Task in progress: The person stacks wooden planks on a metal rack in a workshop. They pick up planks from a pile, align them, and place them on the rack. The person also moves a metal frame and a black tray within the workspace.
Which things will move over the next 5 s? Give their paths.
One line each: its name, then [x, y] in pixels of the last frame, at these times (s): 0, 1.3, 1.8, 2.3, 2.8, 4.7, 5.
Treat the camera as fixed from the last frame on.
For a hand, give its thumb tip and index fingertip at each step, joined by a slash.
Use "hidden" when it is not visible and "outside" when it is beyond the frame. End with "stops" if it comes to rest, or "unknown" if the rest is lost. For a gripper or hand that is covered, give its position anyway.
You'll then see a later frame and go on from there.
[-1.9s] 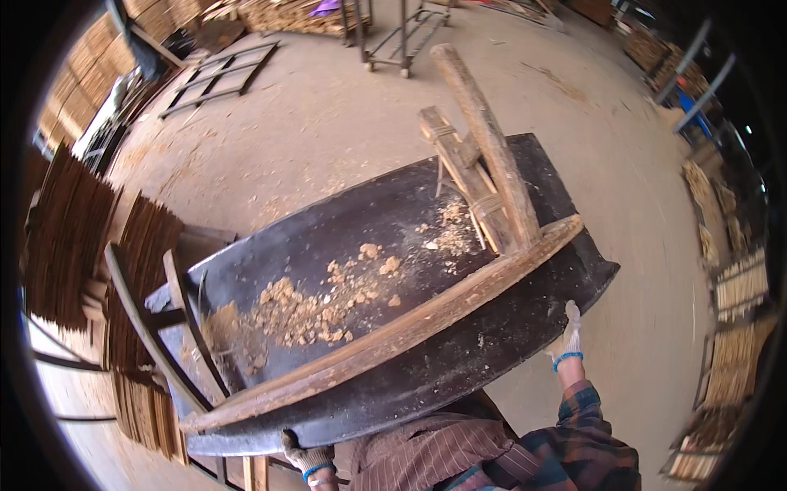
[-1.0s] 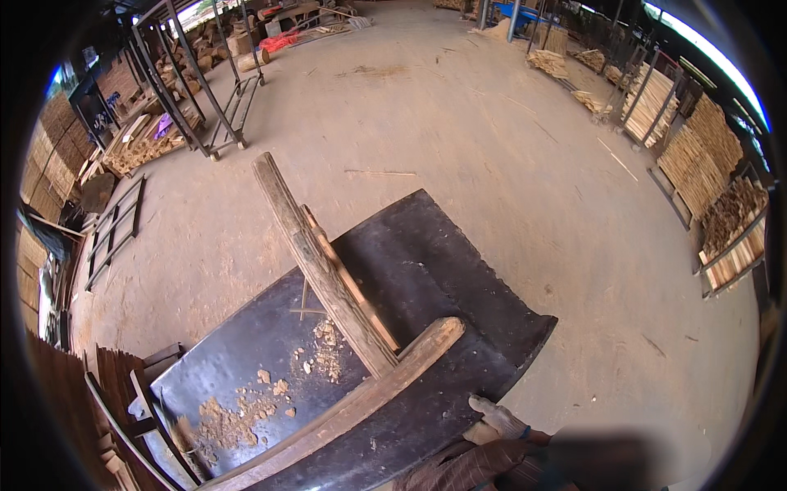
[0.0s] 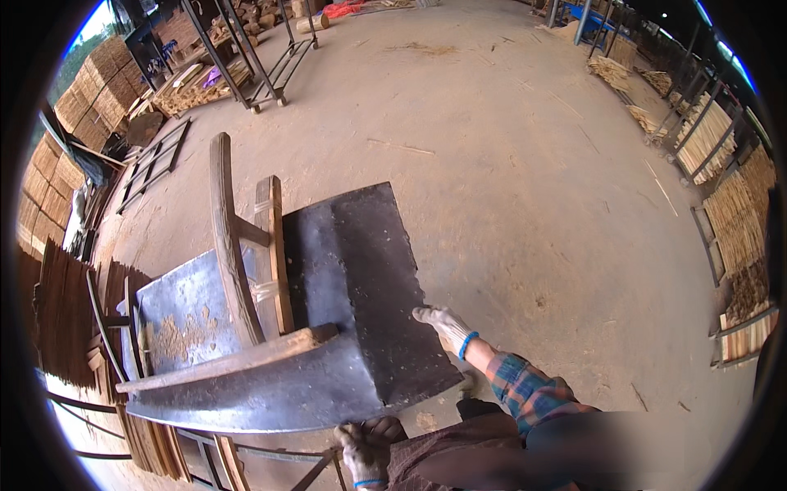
black tray-top metal table with wooden jig: [283, 319] [287, 362] [252, 321] hidden hidden hidden hidden
wheeled metal frame cart: [278, 70] [278, 70] [278, 70] [278, 70] [278, 70] [268, 46] [270, 39]
left hand: [333, 431]/[350, 424] [380, 454]/[362, 451] [340, 153]/[316, 169] [324, 131]/[327, 134] [312, 129]/[313, 133] [193, 58]/[188, 63] [200, 59]/[197, 61]
right hand: [415, 312]/[410, 311] [509, 263]/[506, 266] [486, 167]/[487, 170] [476, 134]/[483, 141] [421, 82]/[427, 87] [234, 39]/[235, 32] [242, 35]/[241, 30]

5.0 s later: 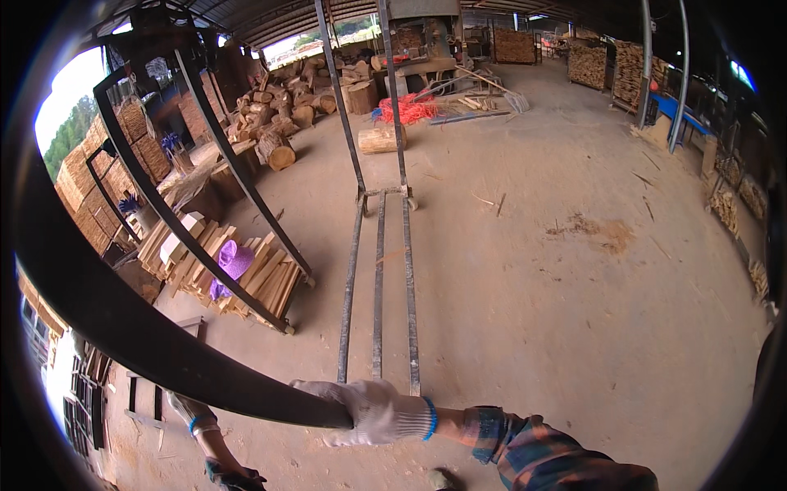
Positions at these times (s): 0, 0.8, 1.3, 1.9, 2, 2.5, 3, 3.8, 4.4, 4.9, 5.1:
wheeled metal frame cart: [379, 282] [448, 233] [426, 176] [357, 159] [346, 161] [314, 180] [296, 179] hidden hidden hidden hidden
left hand: [176, 372]/[170, 366] [332, 341]/[364, 322] [366, 196]/[347, 201] [335, 146]/[316, 152] [337, 160]/[319, 165] [486, 408]/[507, 407] [515, 348]/[523, 347] outside outside unknown
right hand: [328, 436]/[301, 377] [540, 227]/[562, 207] [474, 132]/[483, 121] [394, 100]/[400, 100] [387, 97]/[393, 97] [360, 109]/[370, 104] [356, 308]/[342, 315] [290, 406]/[285, 411] outside unknown

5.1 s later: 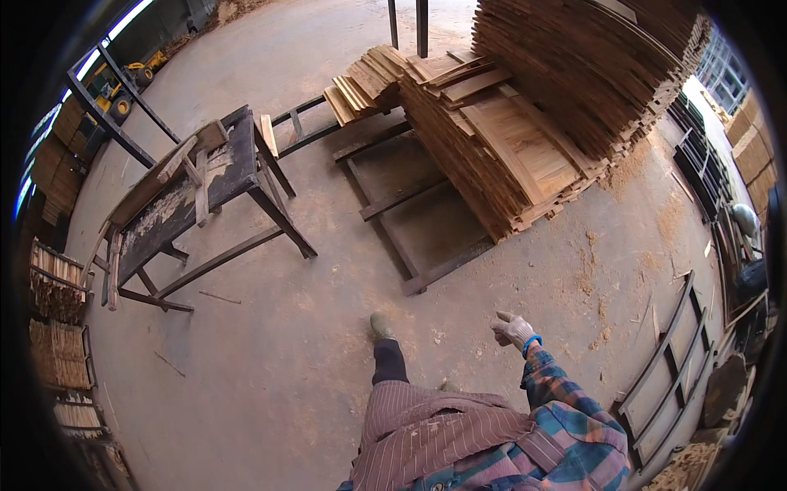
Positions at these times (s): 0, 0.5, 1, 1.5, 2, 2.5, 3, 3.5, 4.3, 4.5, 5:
bundle of wooden planks: [374, 71] [374, 71] [374, 71] [374, 71] [366, 75] [361, 70] [365, 76] [366, 54] [526, 125] [528, 124] [536, 133]
left hand: [363, 441]/[362, 445] [305, 158]/[304, 162] [365, 122]/[356, 132] [363, 103]/[358, 109] [377, 102]/[370, 116] [355, 91]/[349, 98] [344, 104]/[346, 117] [356, 63]/[356, 75] [477, 108]/[477, 101] [477, 110]/[481, 95] [506, 157]/[522, 143]
right hand: [493, 326]/[500, 315] [478, 235]/[487, 234] [427, 153]/[432, 156] [388, 94]/[393, 103] [399, 93]/[401, 98] [374, 84]/[379, 94] [368, 81]/[365, 96] [367, 58]/[362, 65] [546, 173]/[551, 190] [545, 171]/[549, 192] [556, 176]/[564, 192]

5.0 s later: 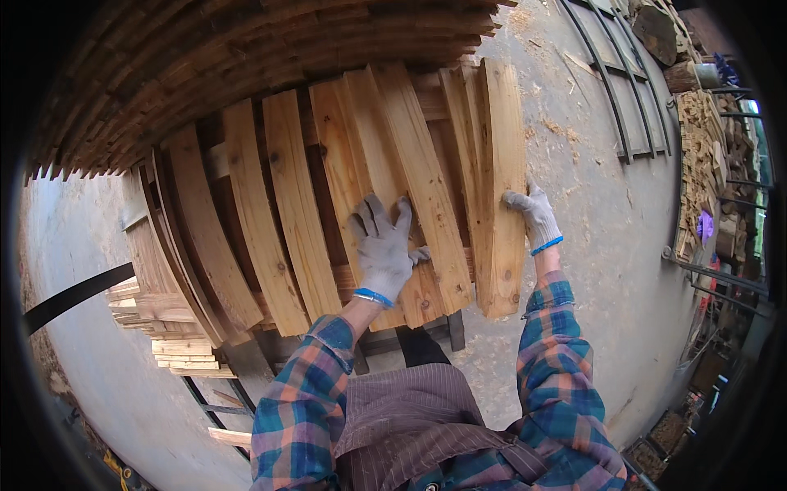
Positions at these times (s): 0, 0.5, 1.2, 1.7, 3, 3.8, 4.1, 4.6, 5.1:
bundle of wooden planks: [430, 196] [420, 189] [376, 200] [391, 201] [361, 213] [252, 234] [252, 234] [263, 232] [276, 224]
small bunch of loose wooden planks: [197, 239] [197, 239] [168, 268] [162, 259] [175, 265] [140, 266] [175, 252] [169, 238] [166, 243]
left hand: [422, 251]/[401, 203] [433, 237]/[412, 189] [170, 299]/[169, 289] [159, 285]/[156, 286] [249, 256]/[237, 246] [134, 283]/[128, 263] [154, 257]/[157, 245] [177, 275]/[145, 250] [157, 273]/[139, 260]
right hand: [507, 196]/[511, 176] [529, 187]/[526, 168] [501, 200]/[503, 174] [516, 196]/[513, 187] [506, 194]/[506, 174] [183, 272]/[190, 235] [230, 261]/[241, 225] [236, 259]/[245, 229] [250, 247]/[256, 214]

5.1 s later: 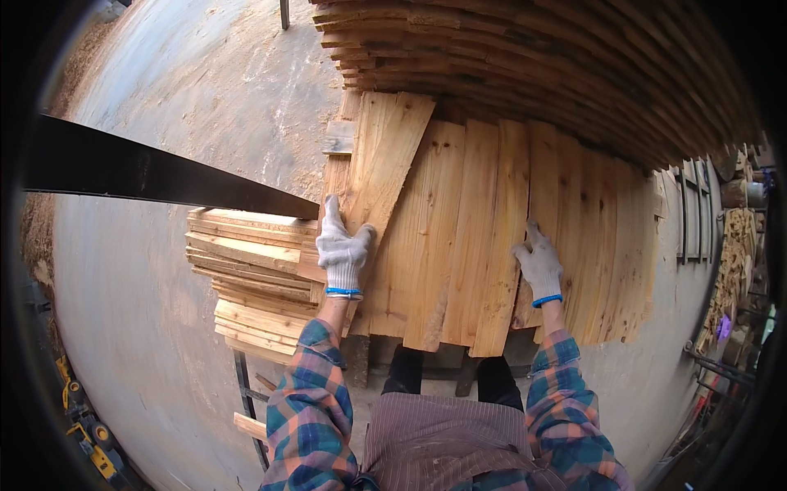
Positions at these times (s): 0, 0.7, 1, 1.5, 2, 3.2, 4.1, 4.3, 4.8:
bundle of wooden planks: [580, 239] [572, 244] [569, 245] [575, 241] [550, 230] hidden hidden hidden [582, 244]
small bunch of loose wooden planks: [375, 196] [323, 194] [300, 192] [312, 215] [343, 202] hidden hidden hidden [338, 211]
reddish wooden plank: hidden hidden hidden hidden hidden [288, 431] [285, 419] [282, 416] [341, 386]
light wooden plank: hidden hidden hidden hidden hidden [284, 443] [281, 432] [288, 435] [353, 404]
left hand: [370, 227]/[330, 198] [323, 217]/[297, 190] [288, 199]/[283, 201] [296, 204]/[289, 209] [329, 199]/[300, 198] [316, 444]/[314, 463] [296, 430]/[299, 438] [299, 434]/[302, 436] [371, 410]/[368, 399]
right hand: [519, 247]/[530, 221] [580, 266]/[587, 251] [636, 261]/[652, 252] [645, 271]/[649, 272] [624, 232]/[629, 224] [300, 338]/[279, 320] [303, 341]/[284, 318] [306, 343]/[287, 320] [344, 414]/[334, 375]

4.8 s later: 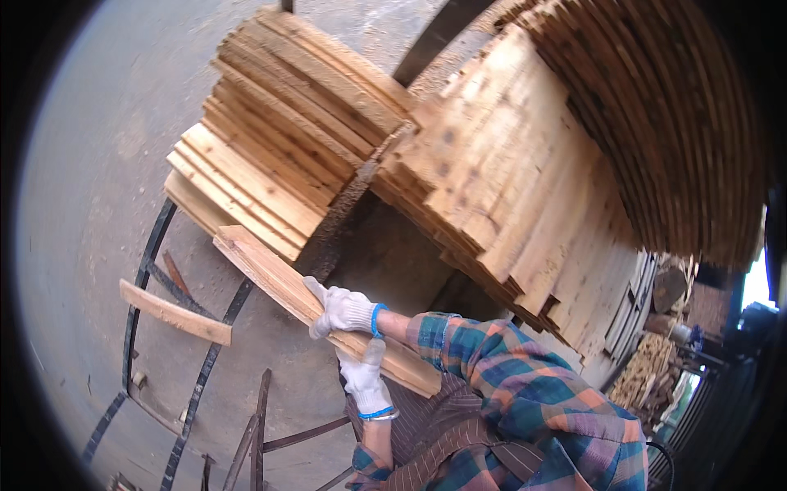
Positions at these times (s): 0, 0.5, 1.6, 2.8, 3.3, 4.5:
reddish wooden plank: [314, 301] [531, 299] [568, 123] [578, 139] stops
light wooden plank: [330, 329] [463, 324] [482, 300] outside outside [593, 59]
left hand: [364, 343]/[344, 331] [462, 303]/[439, 286] [472, 278]/[465, 271] [466, 151]/[430, 120] [465, 150]/[433, 114] [440, 144]/[414, 159]
right hand: [318, 339]/[314, 282] [543, 364]/[536, 304] [559, 154]/[570, 123] [592, 31]/[601, 29] [594, 32]/[589, 23] [582, 62]/[567, 41]

